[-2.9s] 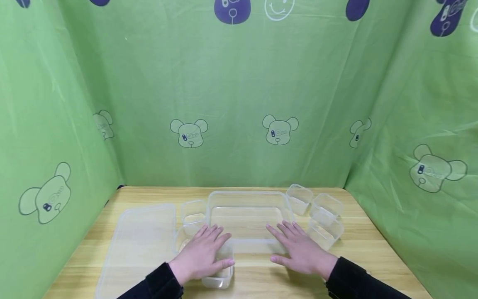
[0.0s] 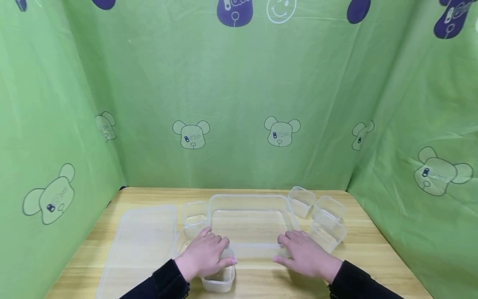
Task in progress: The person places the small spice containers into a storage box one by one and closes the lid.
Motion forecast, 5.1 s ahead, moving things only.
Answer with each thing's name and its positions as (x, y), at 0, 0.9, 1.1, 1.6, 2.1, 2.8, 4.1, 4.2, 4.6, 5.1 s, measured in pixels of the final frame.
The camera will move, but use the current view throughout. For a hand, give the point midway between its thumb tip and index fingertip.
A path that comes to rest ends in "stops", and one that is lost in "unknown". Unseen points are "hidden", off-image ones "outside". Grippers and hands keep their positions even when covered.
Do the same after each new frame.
small clear plastic container: (328, 231) (328, 231) (328, 231) (328, 231) (326, 235) (326, 237) (325, 220) (322, 217) (306, 209) (292, 206)
right hand: (287, 250) (308, 224) (313, 222) (323, 224) (325, 231) (329, 234) (333, 213) (330, 209) (317, 202) (301, 203)

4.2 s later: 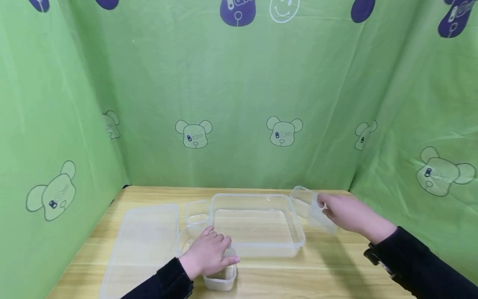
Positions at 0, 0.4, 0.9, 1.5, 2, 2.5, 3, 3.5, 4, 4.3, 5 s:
small clear plastic container: (324, 216) (308, 208) (294, 204) (283, 209) (280, 213) stops
right hand: (332, 208) (319, 201) (303, 202) (293, 209) (290, 213) stops

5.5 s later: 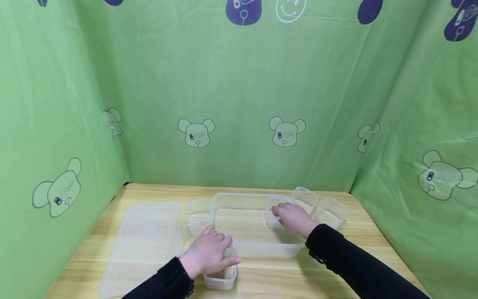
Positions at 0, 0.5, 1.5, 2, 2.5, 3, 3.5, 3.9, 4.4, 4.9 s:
right hand: (290, 218) (293, 214) (322, 206) (330, 208) (335, 209) (333, 211) (335, 213) (337, 214) (338, 214) (338, 210)

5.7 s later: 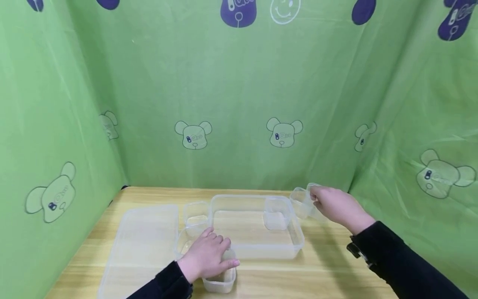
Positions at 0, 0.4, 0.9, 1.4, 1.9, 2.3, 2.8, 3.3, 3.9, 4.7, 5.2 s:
small clear plastic container: (319, 202) (305, 199) (289, 195) (271, 197) (263, 202) (257, 205) (255, 210) stops
right hand: (326, 201) (314, 199) (298, 195) (282, 199) (271, 203) (267, 207) (264, 210) (263, 214) (264, 219) stops

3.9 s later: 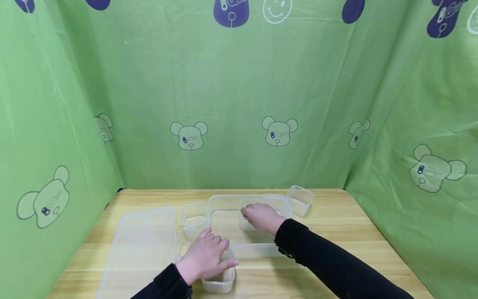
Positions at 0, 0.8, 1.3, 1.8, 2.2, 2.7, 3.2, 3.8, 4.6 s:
right hand: (261, 218) (260, 216) (260, 218) (260, 214) (267, 212) (279, 206) (294, 201) (306, 198) (304, 199)

